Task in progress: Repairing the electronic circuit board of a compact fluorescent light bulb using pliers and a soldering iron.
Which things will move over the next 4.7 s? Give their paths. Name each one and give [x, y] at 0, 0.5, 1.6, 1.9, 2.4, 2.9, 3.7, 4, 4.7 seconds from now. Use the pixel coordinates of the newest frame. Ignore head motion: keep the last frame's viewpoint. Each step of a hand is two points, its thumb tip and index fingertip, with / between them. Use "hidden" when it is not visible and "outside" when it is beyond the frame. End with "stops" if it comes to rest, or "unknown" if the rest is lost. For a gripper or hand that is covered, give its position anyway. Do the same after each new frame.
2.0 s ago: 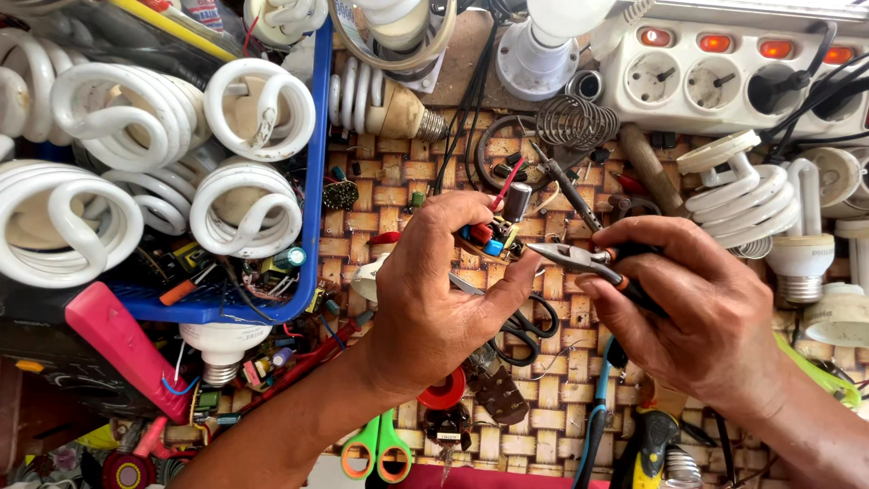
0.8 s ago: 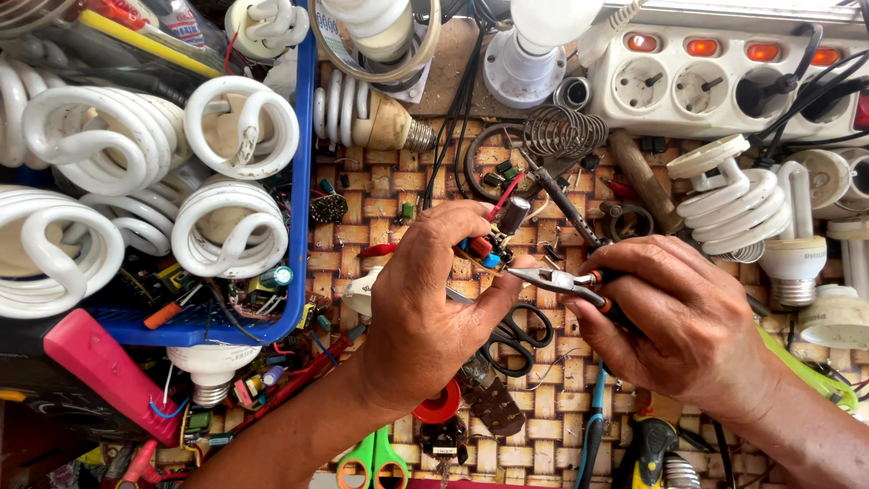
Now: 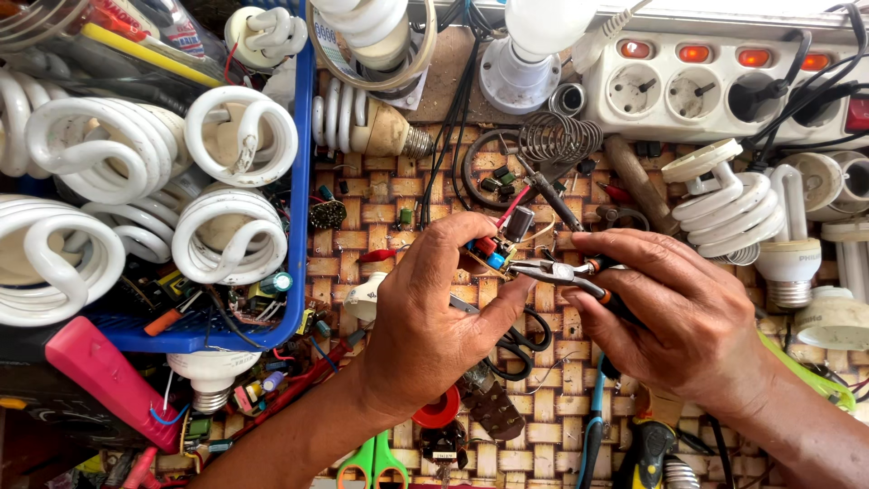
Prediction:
small circuit board with wires: [498, 246] [508, 248] [524, 256] [522, 251] [527, 260] [524, 262] [512, 242] [521, 253] [528, 258]
needle-nose pliers with black and orange handles: [573, 276] [581, 280] [587, 281] [586, 284] [594, 285] [598, 285] [609, 265] [584, 280] [591, 277]
left hand: [524, 277]/[495, 233] [527, 273]/[506, 229] [537, 292]/[523, 221] [533, 283]/[517, 214] [536, 295]/[516, 223] [530, 291]/[520, 223] [532, 284]/[502, 212] [544, 300]/[511, 227] [546, 301]/[517, 226]
right hand: [578, 296]/[586, 284] [586, 298]/[621, 302] [586, 297]/[634, 302] [592, 300]/[639, 312] [596, 299]/[644, 304] [600, 299]/[651, 315] [605, 277]/[630, 285] [580, 296]/[601, 275] [590, 298]/[631, 304]

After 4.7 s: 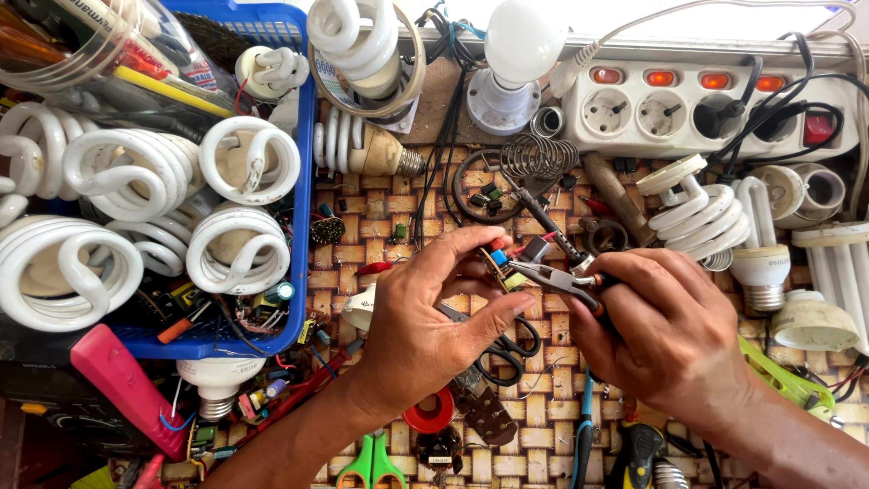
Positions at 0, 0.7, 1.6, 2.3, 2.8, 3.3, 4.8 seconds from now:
small circuit board with wires: [509, 265] [499, 258] [493, 253] [488, 242] [502, 260] stops
needle-nose pliers with black and orange handles: [570, 283] [570, 279] [575, 299] [586, 273] [570, 278] [572, 277] [578, 276]
left hand: [527, 304]/[499, 236] [516, 288]/[492, 222] [506, 276]/[483, 221] [507, 275]/[479, 216] [521, 292]/[500, 231] [527, 298]/[505, 232] [522, 288]/[501, 230]
right hand: [569, 301]/[608, 307] [568, 297]/[604, 311] [571, 313]/[610, 340] [587, 288]/[610, 294] [572, 296]/[600, 301] [574, 295]/[610, 305] [582, 294]/[607, 301]

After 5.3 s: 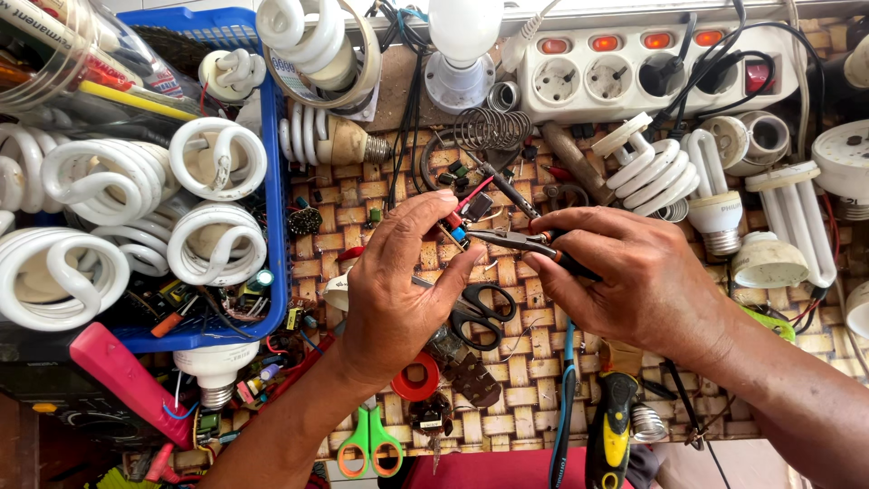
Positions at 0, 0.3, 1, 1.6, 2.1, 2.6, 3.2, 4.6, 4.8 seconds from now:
needle-nose pliers with black and orange handles: [528, 243] [531, 245] [530, 242] [531, 236] [528, 239] [529, 236] [535, 239] [520, 257] [533, 260]
left hand: [478, 246]/[449, 202] [478, 243]/[452, 206] [483, 251]/[449, 205] [482, 250]/[456, 196] [487, 258]/[461, 204] [485, 259]/[459, 206] [490, 260]/[465, 206] [473, 256]/[455, 194] [479, 256]/[460, 193]
right hand: [532, 259]/[562, 270] [533, 262]/[565, 271] [530, 258]/[558, 263] [534, 253]/[561, 255] [532, 255]/[571, 266] [530, 253]/[557, 255] [537, 253]/[581, 268] [518, 277]/[557, 289] [531, 283]/[579, 304]

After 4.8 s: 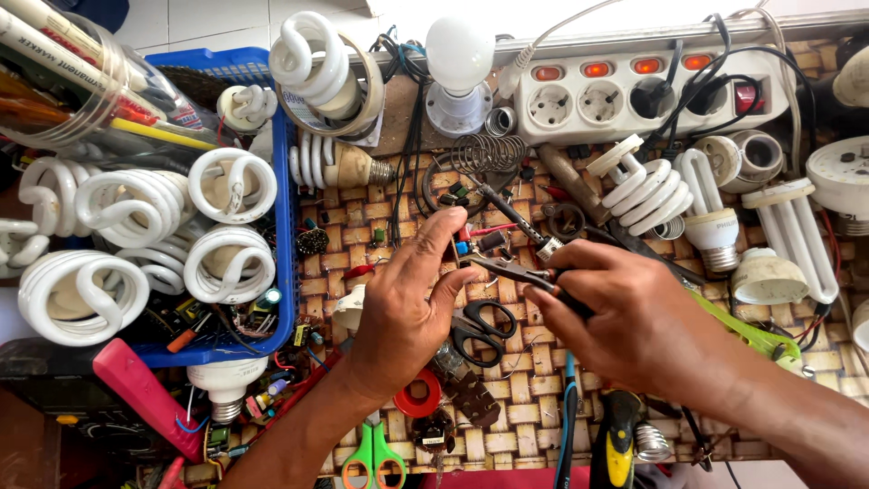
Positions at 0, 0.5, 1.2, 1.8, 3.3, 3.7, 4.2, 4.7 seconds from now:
small circuit board with wires: [468, 250] [470, 251] [449, 243] [453, 246] [464, 252] stops
left hand: [478, 273]/[457, 214] [479, 274]/[459, 218] [474, 272]/[437, 225] [476, 271]/[444, 227] [482, 278]/[457, 223] [473, 274]/[452, 218] [476, 275]/[452, 217] [475, 279]/[459, 219]
right hand: [528, 300]/[575, 320] [540, 300]/[577, 318] [524, 277]/[536, 273] [521, 293]/[543, 296] [526, 280]/[564, 290] [513, 295]/[553, 303] [520, 280]/[563, 286] [523, 286]/[561, 299]

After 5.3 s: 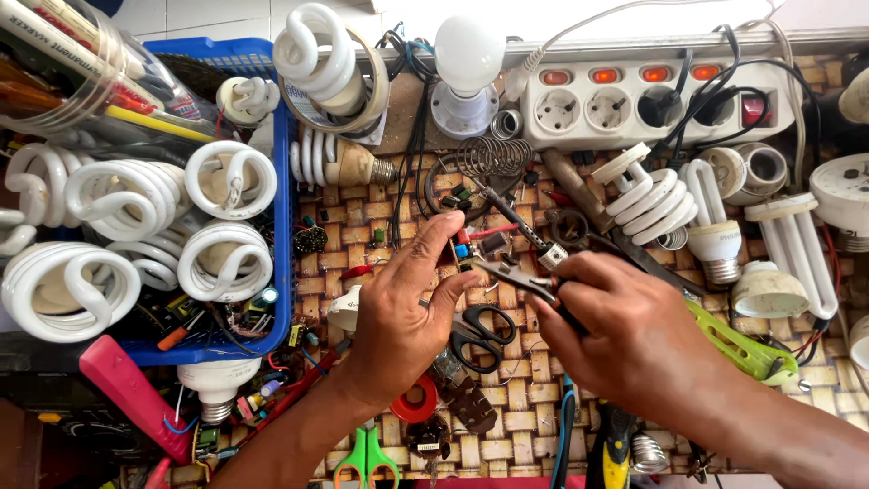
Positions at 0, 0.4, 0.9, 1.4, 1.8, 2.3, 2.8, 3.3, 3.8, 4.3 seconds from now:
small circuit board with wires: [466, 251] [464, 250] [450, 237] [445, 240] [478, 262] [489, 274] [496, 278] [458, 251] stops
needle-nose pliers with black and orange handles: [531, 285] [538, 275] [560, 267] [568, 259] [561, 238] [572, 248] [549, 283] [523, 271] [518, 274] [533, 283]
left hand: [475, 277]/[453, 218] [474, 274]/[447, 221] [462, 263]/[440, 209] [416, 238]/[437, 217] [468, 287]/[476, 237] [487, 308]/[493, 239] [503, 318]/[493, 236] [476, 282]/[462, 223] [474, 280]/[473, 231] [477, 274]/[455, 228]
right hand: [530, 307]/[568, 321] [534, 294]/[565, 306] [556, 293]/[569, 307] [561, 277]/[575, 287] [542, 281]/[537, 261] [549, 276]/[558, 262] [523, 313]/[539, 284] [522, 285]/[547, 282] [519, 289]/[544, 286] [529, 299]/[568, 313]

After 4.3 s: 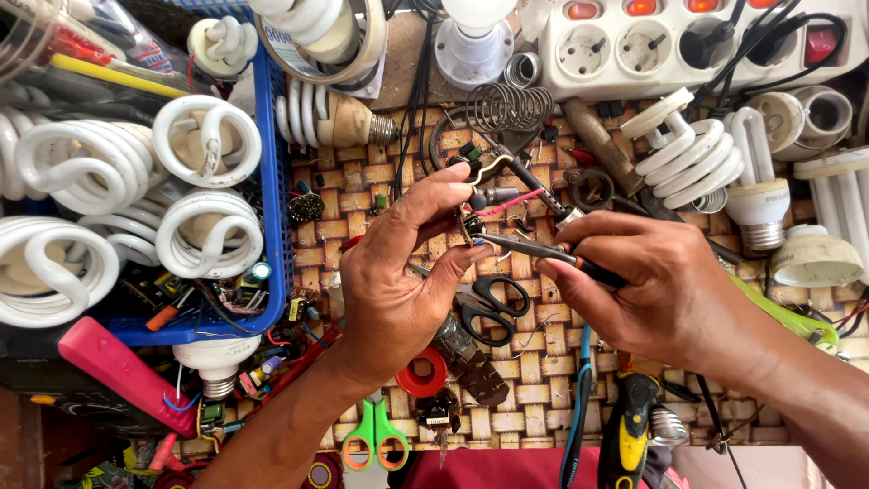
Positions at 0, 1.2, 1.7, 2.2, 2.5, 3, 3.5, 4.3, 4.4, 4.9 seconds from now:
small circuit board with wires: [471, 220] [467, 214] [468, 218] [462, 208] [469, 207] [446, 193] [475, 218] [486, 226] [485, 226] [492, 235]
needle-nose pliers with black and orange handles: [553, 254] [539, 241] [540, 237] [555, 241] [565, 226] [546, 260] [546, 237] [550, 246] [551, 247] [562, 263]
left hand: [490, 247]/[465, 194] [485, 243]/[449, 183] [485, 243]/[453, 189] [482, 239]/[445, 179] [484, 242]/[450, 183] [461, 226]/[429, 170] [485, 249]/[465, 183] [497, 255]/[483, 197] [496, 255]/[478, 196] [502, 265]/[484, 211]
right hand: [548, 272]/[591, 287] [536, 257]/[578, 272] [538, 253]/[585, 269] [552, 260]/[602, 286] [560, 244]/[588, 269] [544, 284]/[557, 275] [543, 255]/[558, 250] [547, 263]/[596, 270] [547, 265]/[598, 276] [564, 285]/[622, 304]

